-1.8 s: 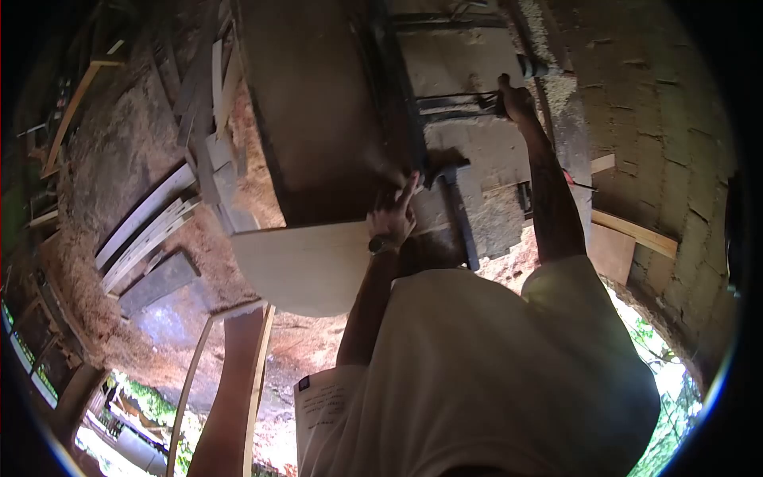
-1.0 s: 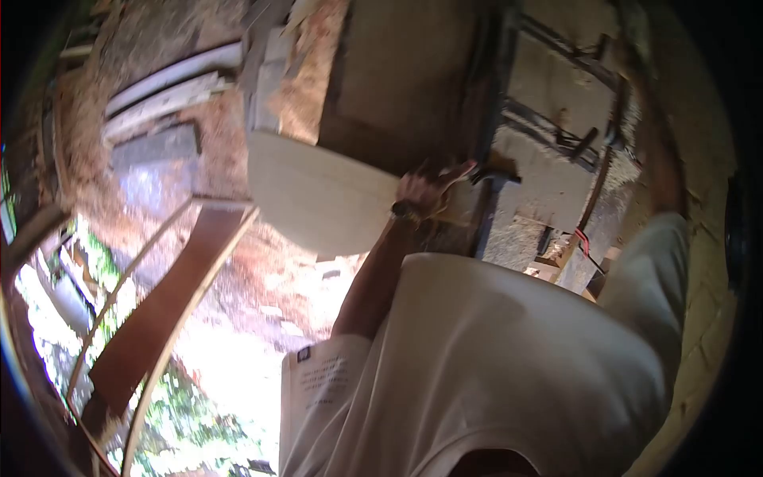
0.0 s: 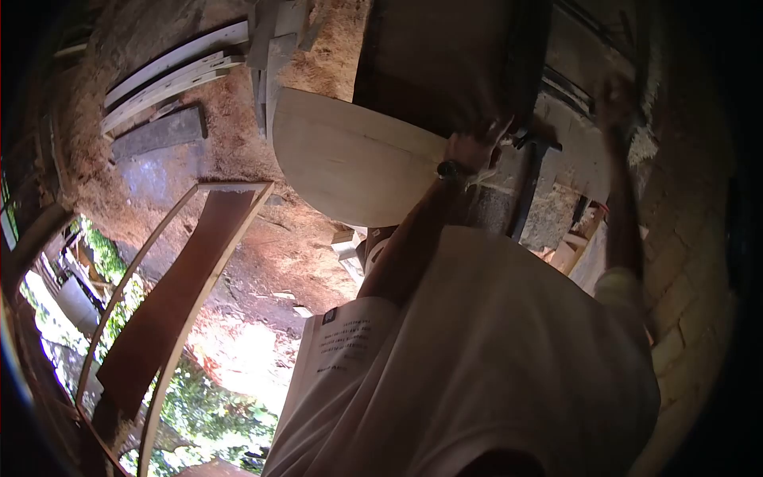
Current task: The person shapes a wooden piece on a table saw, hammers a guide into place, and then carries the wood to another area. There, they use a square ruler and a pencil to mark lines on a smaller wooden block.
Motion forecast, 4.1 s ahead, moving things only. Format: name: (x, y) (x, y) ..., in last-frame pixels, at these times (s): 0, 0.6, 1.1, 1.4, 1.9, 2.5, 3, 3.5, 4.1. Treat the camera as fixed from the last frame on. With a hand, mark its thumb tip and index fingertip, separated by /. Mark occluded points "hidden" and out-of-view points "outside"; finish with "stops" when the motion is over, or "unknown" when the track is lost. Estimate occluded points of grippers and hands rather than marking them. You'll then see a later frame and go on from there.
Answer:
half-round wooden block: (355, 161) (356, 157) (368, 155) (388, 95) (420, 50) (434, 21) (432, 11) (433, 4) (422, 109)
metal clamp lever: (606, 101) (614, 113) (621, 122) stops
left hand: (495, 148)/(511, 117) (296, 113)/(272, 104) (281, 116)/(298, 114) (274, 77)/(285, 79) (320, 65)/(313, 38) (335, 28)/(327, 2) (335, 22)/outside (337, 14)/outside (318, 91)/(316, 76)
right hand: (596, 84)/(599, 79) (442, 173)/(445, 177) (425, 204)/(446, 196) (410, 139)/(429, 91) (458, 84)/(474, 35) (470, 41)/outside (470, 31)/outside (470, 24)/outside (447, 173)/(450, 158)

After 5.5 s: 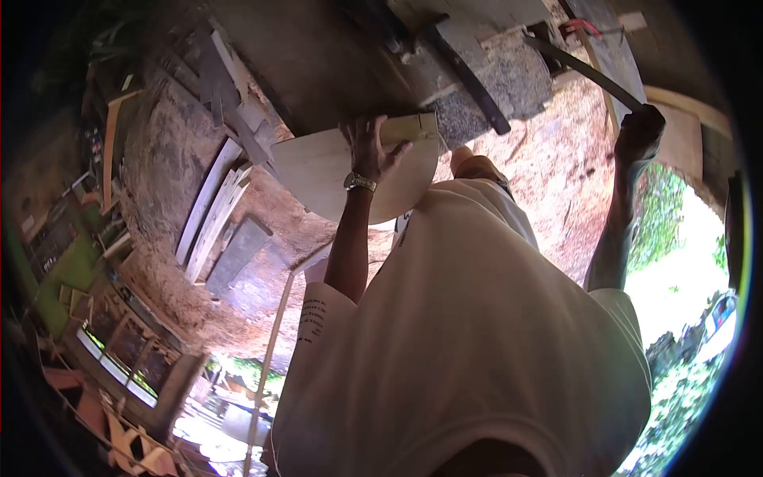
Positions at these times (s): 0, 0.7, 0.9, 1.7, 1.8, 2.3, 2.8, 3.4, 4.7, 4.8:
claw hammer: (465, 74) (465, 74) (465, 74) (465, 74) (465, 74) (465, 74) (465, 74) (465, 74) (381, 90) (369, 94)
metal ruler: (584, 69) (485, 121) (482, 120) (482, 121) (483, 122) (489, 112) (575, 73) (562, 40) hidden hidden
left hand: (408, 140)/(382, 113) (421, 130)/(406, 119) (421, 129)/(407, 116) (419, 128)/(406, 119) (420, 128)/(407, 118) (418, 127)/(406, 118) (410, 114)/(403, 112) (407, 113)/(397, 108) (323, 132)/(313, 125) (323, 131)/(313, 124)
right hand: (632, 109)/(633, 104) (542, 121)/(546, 120) (541, 118)/(546, 116) (539, 119)/(543, 118) (539, 119)/(544, 119) (560, 119)/(562, 123) (614, 107)/(611, 104) (588, 40)/(592, 46) (348, 79)/(354, 83) (344, 74)/(350, 78)

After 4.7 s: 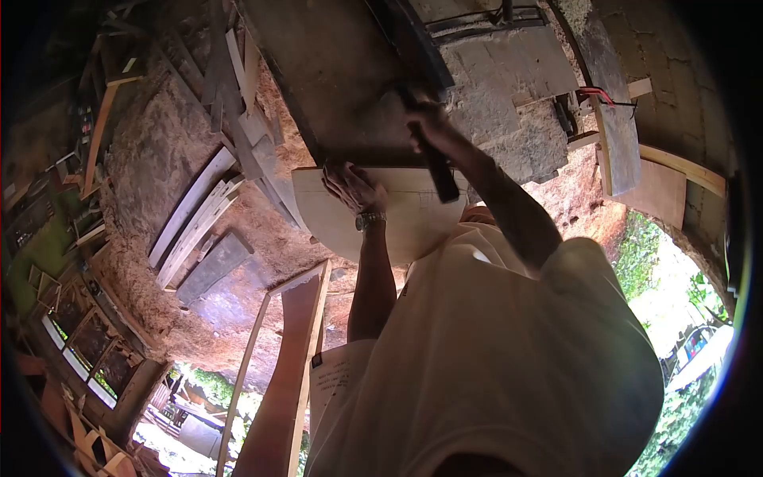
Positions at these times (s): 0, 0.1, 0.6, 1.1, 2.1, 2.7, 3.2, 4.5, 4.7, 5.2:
half-round wooden block: (379, 212) (380, 212) (378, 212) (384, 208) (379, 209) (365, 206) (362, 203) (380, 208) (375, 207) (341, 167)
claw hammer: (427, 141) (412, 141) (415, 142) (471, 137) (463, 140) outside outside (527, 138) stops
left hand: (357, 169)/(349, 161) (358, 169)/(349, 160) (360, 165)/(353, 159) (361, 163)/(355, 158) (364, 155)/(352, 148) (359, 149)/(346, 147) (353, 150)/(345, 150) (345, 160)/(328, 153) (308, 194)/(302, 196) (265, 178)/(273, 173)
right hand: (396, 122)/(401, 127) (391, 115)/(395, 120) (395, 113)/(398, 120) (525, 46)/(503, 20) (478, 140)/(479, 114) outside outside (484, 189)/(490, 187) (454, 207)/(450, 208) (421, 132)/(425, 153)

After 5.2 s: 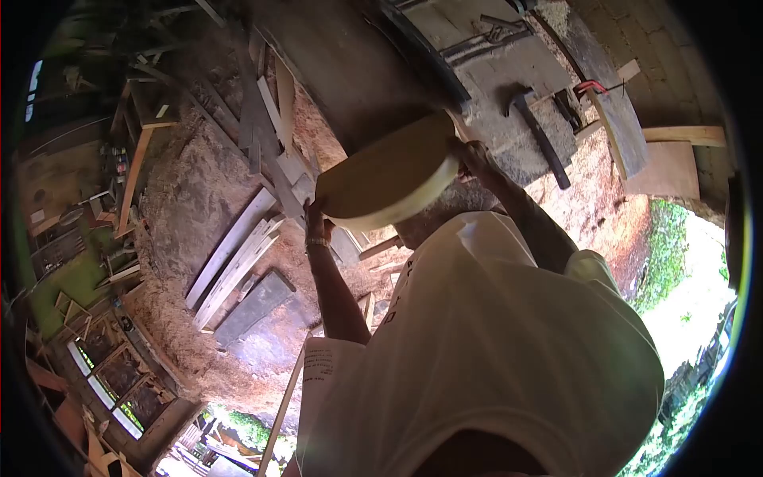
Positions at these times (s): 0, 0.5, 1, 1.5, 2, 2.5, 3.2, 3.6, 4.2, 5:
half-round wooden block: (387, 176) (369, 144) (362, 107) (362, 97) (355, 86) (354, 81) (359, 88) (354, 81) (347, 75) (334, 62)
left hand: (319, 193)/(325, 191) (303, 169)/(308, 170) (297, 141)/(300, 144) (284, 133)/(295, 131) (282, 115)/(300, 114) (282, 114)/(299, 112) (289, 117)/(296, 116) (281, 113)/(294, 115) (281, 104)/(288, 108) (281, 101)/(278, 101)
right hand: (451, 136)/(457, 157) (393, 130)/(376, 93) (383, 89)/(370, 62) (373, 81)/(366, 55) (370, 80)/(360, 48) (363, 75)/(360, 45) (368, 81)/(367, 52) (364, 74)/(362, 43) (356, 64)/(356, 34) (348, 53)/(345, 24)

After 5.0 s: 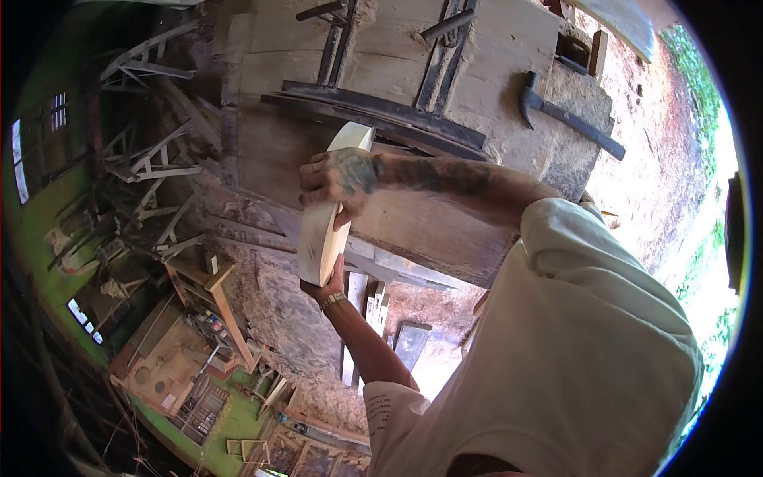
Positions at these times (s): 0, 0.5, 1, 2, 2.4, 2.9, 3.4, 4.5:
half-round wooden block: (330, 206) (389, 233) (467, 271) (471, 283) (440, 267) (403, 233) (379, 225) (358, 214)
left hand: (318, 260)/(314, 254) (348, 287)/(352, 271) (459, 311)/(460, 297) (479, 313)/(454, 309) (426, 314)/(389, 314) (393, 288)/(355, 288) (375, 281)/(340, 284) (357, 270)/(323, 278)
right hand: (341, 224)/(309, 202) (409, 255)/(381, 235) (524, 276)/(503, 283) (468, 304)/(442, 303) (459, 273)/(433, 258) (421, 244)/(389, 221) (397, 233)/(364, 211) (375, 226)/(342, 206)

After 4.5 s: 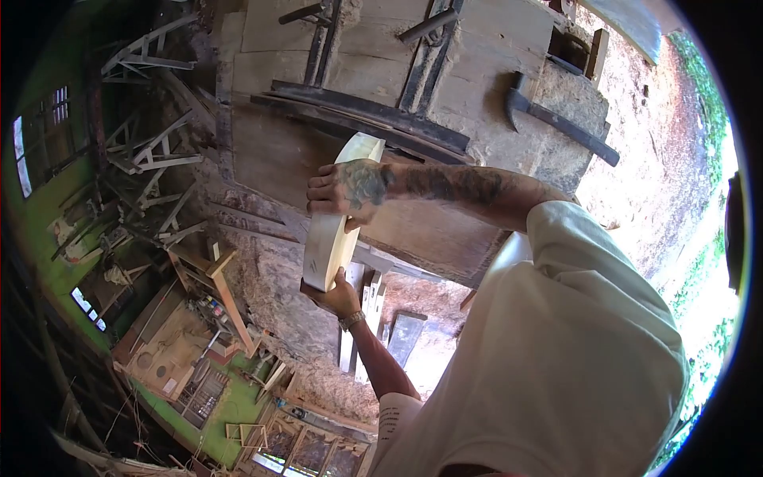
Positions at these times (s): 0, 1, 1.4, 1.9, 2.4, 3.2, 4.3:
half-round wooden block: (339, 215) (324, 206) (348, 224) (474, 285) (478, 250) (480, 250) (552, 434)
left hand: (340, 267)/(307, 273) (327, 260)/(298, 268) (349, 275)/(320, 281) (465, 318)/(428, 321) (478, 289)/(440, 297) (477, 286)/(444, 301) (568, 443)/(568, 428)
right hand: (352, 228)/(318, 210) (337, 220)/(301, 204) (363, 238)/(332, 218) (488, 301)/(470, 280) (610, 146)/(612, 135) (583, 127)/(583, 126) (574, 226)/(571, 217)

